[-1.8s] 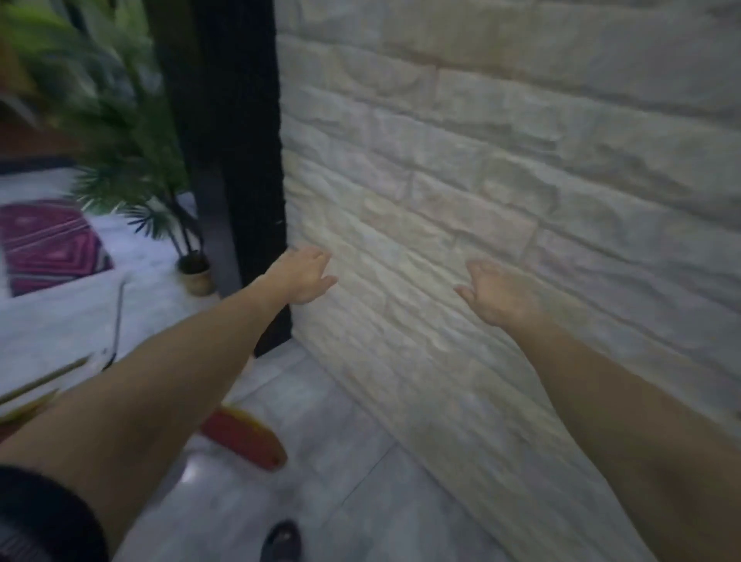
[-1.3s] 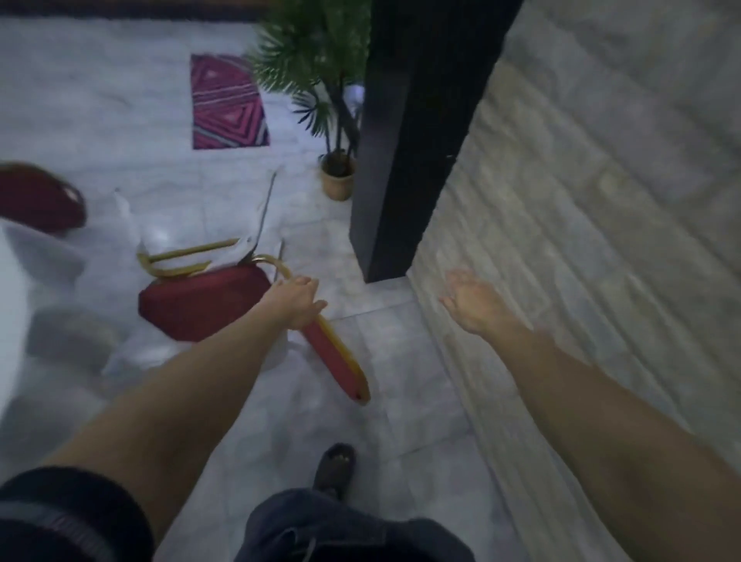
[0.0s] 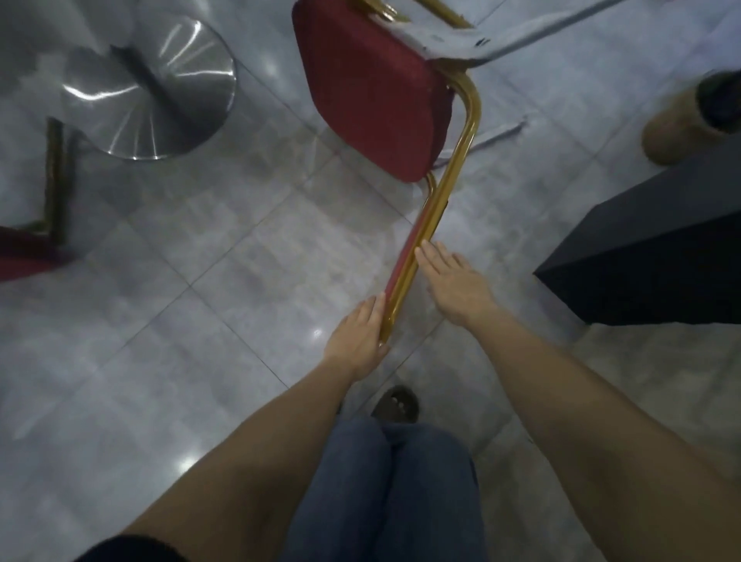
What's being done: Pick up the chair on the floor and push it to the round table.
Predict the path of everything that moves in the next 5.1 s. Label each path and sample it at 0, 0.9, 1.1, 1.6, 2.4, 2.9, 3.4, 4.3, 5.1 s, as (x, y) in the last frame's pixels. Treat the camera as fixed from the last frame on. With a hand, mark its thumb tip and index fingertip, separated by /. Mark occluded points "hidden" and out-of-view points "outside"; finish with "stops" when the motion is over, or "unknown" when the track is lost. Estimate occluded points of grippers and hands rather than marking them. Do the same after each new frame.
red chair with gold frame and white legs: (423, 151) (399, 132) (349, 119) (276, 113) (364, 96) (378, 152) (367, 141) (350, 101) (260, 144)
left hand: (396, 339)/(381, 289) (225, 328)/(220, 310) (76, 332)/(75, 288) outside unknown
right hand: (436, 277)/(419, 241) (314, 259)/(290, 207) (189, 264)/(196, 235) outside (253, 252)/(318, 240) (368, 531)/(471, 408) unknown

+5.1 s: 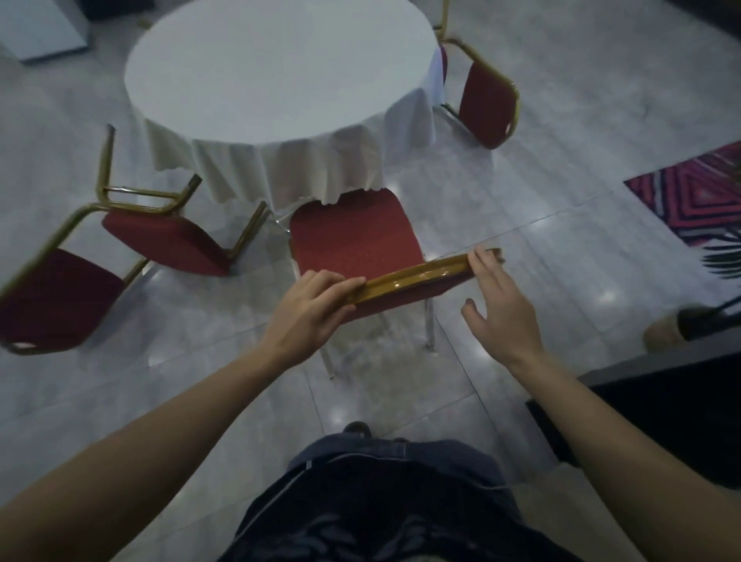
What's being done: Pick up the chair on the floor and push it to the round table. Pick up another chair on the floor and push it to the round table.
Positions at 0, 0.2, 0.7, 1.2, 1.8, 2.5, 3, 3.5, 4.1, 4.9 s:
red chair with gold frame and white legs: (373, 264) (369, 270) (356, 265) (348, 240) (348, 227) (361, 226) (353, 228) (352, 228) (369, 233) (369, 233)
left hand: (351, 302)/(356, 274) (346, 314)/(353, 279) (383, 323)/(349, 280) (363, 259)/(337, 209) (337, 211)/(320, 172) (354, 182)/(341, 174) (328, 187)/(318, 178) (326, 181)/(316, 176) (406, 95)/(392, 77) (529, 35)/(510, 25)
right hand: (466, 297)/(475, 250) (472, 299)/(473, 254) (473, 289)/(469, 241) (448, 220)/(442, 176) (421, 188)/(417, 144) (450, 151)/(448, 142) (434, 157)/(432, 148) (428, 160)/(422, 143) (510, 99)/(518, 67) (606, 42)/(617, 17)

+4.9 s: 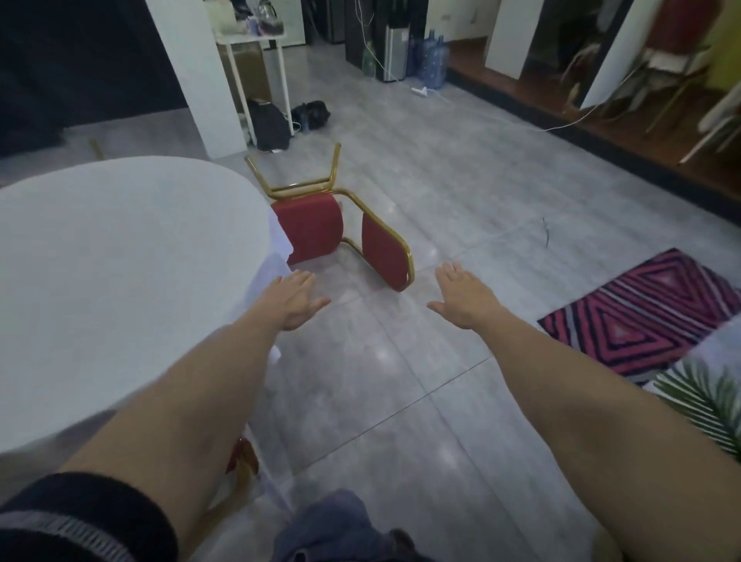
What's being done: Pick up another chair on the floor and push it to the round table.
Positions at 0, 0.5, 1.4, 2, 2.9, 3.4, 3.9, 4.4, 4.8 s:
red chair with gold frame and legs: (342, 226) (342, 226) (342, 226) (349, 203) (364, 196) (385, 175) (389, 154) (403, 150) (406, 147)
left hand: (326, 297)/(311, 273) (356, 216)/(344, 206) (389, 196)/(373, 206) (414, 238)/(399, 242) (428, 229)/(420, 232) (434, 178)/(420, 177) (426, 118)/(412, 117) (448, 105)/(435, 106) (433, 116)/(415, 118)
right hand: (429, 298)/(440, 262) (425, 212)/(428, 193) (394, 170)/(382, 172) (400, 219)/(386, 219) (414, 212)/(404, 211) (425, 144)/(413, 145) (430, 121)/(429, 119) (450, 126)/(449, 129) (464, 104)/(453, 94)

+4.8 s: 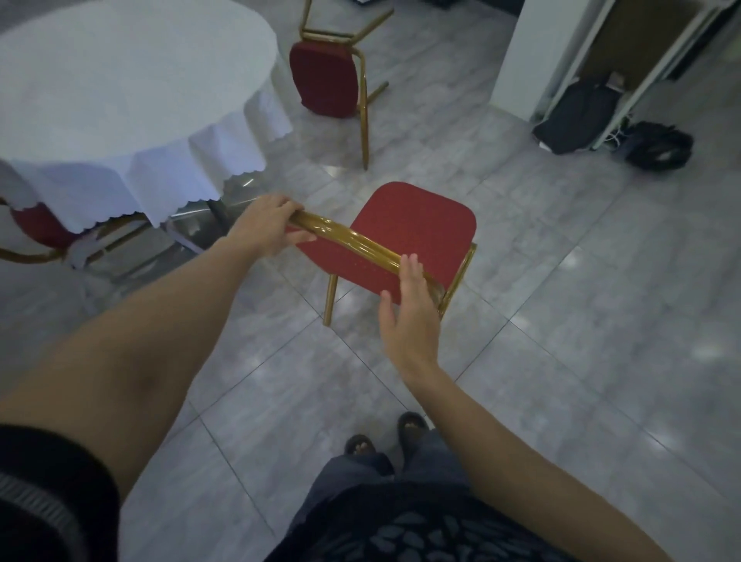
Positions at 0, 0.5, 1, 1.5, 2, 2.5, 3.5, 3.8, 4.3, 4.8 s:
red chair with gold frame and legs: (391, 249) (388, 241) (426, 240) (439, 220) (390, 171) (351, 134) (303, 135) (277, 146) (279, 147) (264, 156)
left hand: (314, 235)/(301, 209) (325, 241)/(306, 227) (402, 254)/(376, 254) (402, 269)/(382, 241) (356, 205)/(339, 186) (328, 177)/(294, 152) (262, 146)/(247, 148) (217, 168)/(202, 169) (238, 147)/(223, 152) (208, 167)/(195, 168)
right hand: (387, 287)/(411, 253) (396, 311)/(429, 249) (468, 269)/(485, 200) (486, 243)/(485, 183) (433, 188)/(428, 133) (384, 147)/(370, 96) (330, 99)/(335, 95) (301, 119)/(305, 114) (315, 101)/(316, 98) (295, 122)/(300, 117)

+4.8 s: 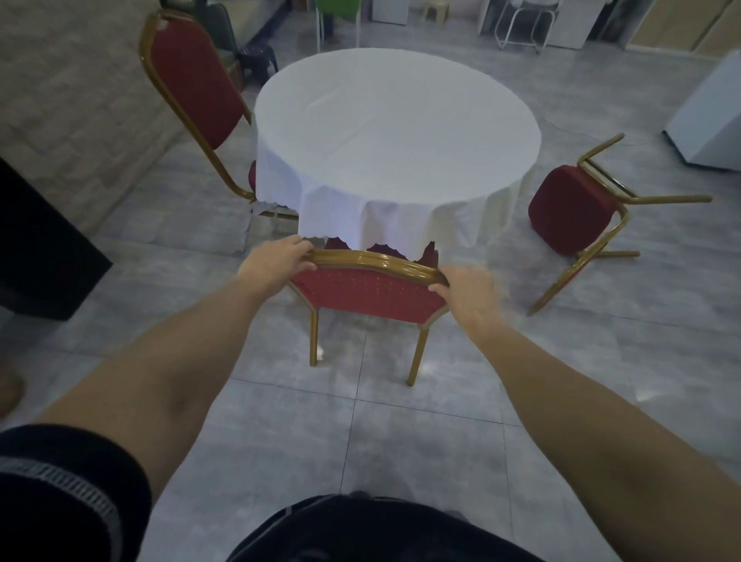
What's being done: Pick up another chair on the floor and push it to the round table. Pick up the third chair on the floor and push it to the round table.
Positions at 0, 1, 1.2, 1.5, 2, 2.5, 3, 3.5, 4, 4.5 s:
red chair with gold frame and legs: (370, 290) (548, 237) stops
red chair with gold frame and legs: (585, 218) (585, 218) (585, 218) (585, 218) (585, 218) (585, 218) (585, 218) (592, 227) (618, 210) (637, 189)
left hand: (314, 262)/(308, 253) (481, 236)/(476, 211) (549, 228)/(538, 205) (630, 218)/(612, 196) (653, 209)/(633, 194) (649, 193)/(627, 186) (608, 231)/(590, 222) (572, 277)/(565, 273) (628, 240)/(619, 237) (654, 179)/(634, 177)
right hand: (430, 282)/(444, 279) (564, 279)/(594, 246) (627, 276)/(664, 250) (715, 260)/outside (721, 228)/(740, 207) (697, 199)/(698, 183) (641, 222)/(630, 211) (607, 255)/(597, 241) (637, 231)/(633, 226) (703, 163)/(696, 161)

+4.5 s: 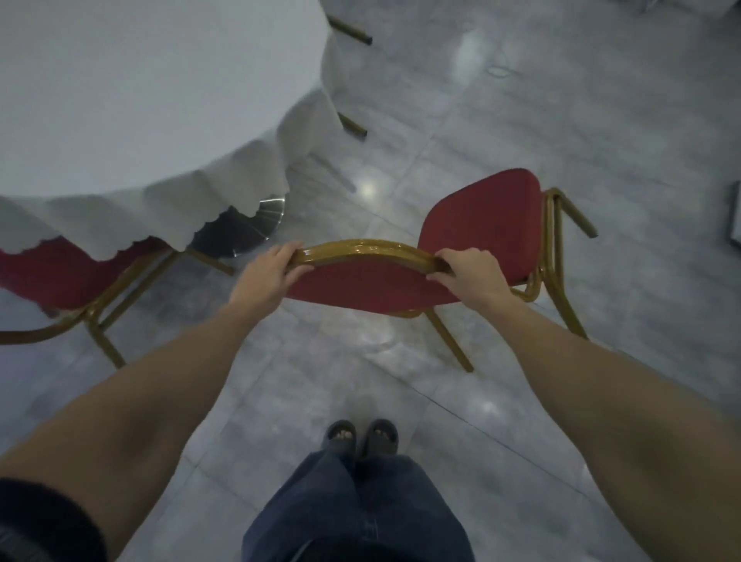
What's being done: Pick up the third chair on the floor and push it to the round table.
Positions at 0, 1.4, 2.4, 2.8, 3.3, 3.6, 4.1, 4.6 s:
red chair with gold frame and legs: (457, 261) (504, 292) (485, 272) (472, 272) (498, 281) (527, 291) (529, 273) (460, 216)
left hand: (309, 266)/(300, 250) (423, 230)/(445, 193) (480, 306)/(467, 284) (558, 332)/(532, 320) (650, 325)/(623, 323) (676, 343)/(653, 317) (657, 339)/(658, 302) (550, 252)/(535, 213)
right hand: (426, 270)/(437, 260) (448, 372)/(506, 347) (561, 419)/(627, 357) (631, 347)/(675, 289) (685, 297)/(705, 235) (709, 280)/(707, 221) (691, 256)/(690, 200) (584, 182)/(576, 128)

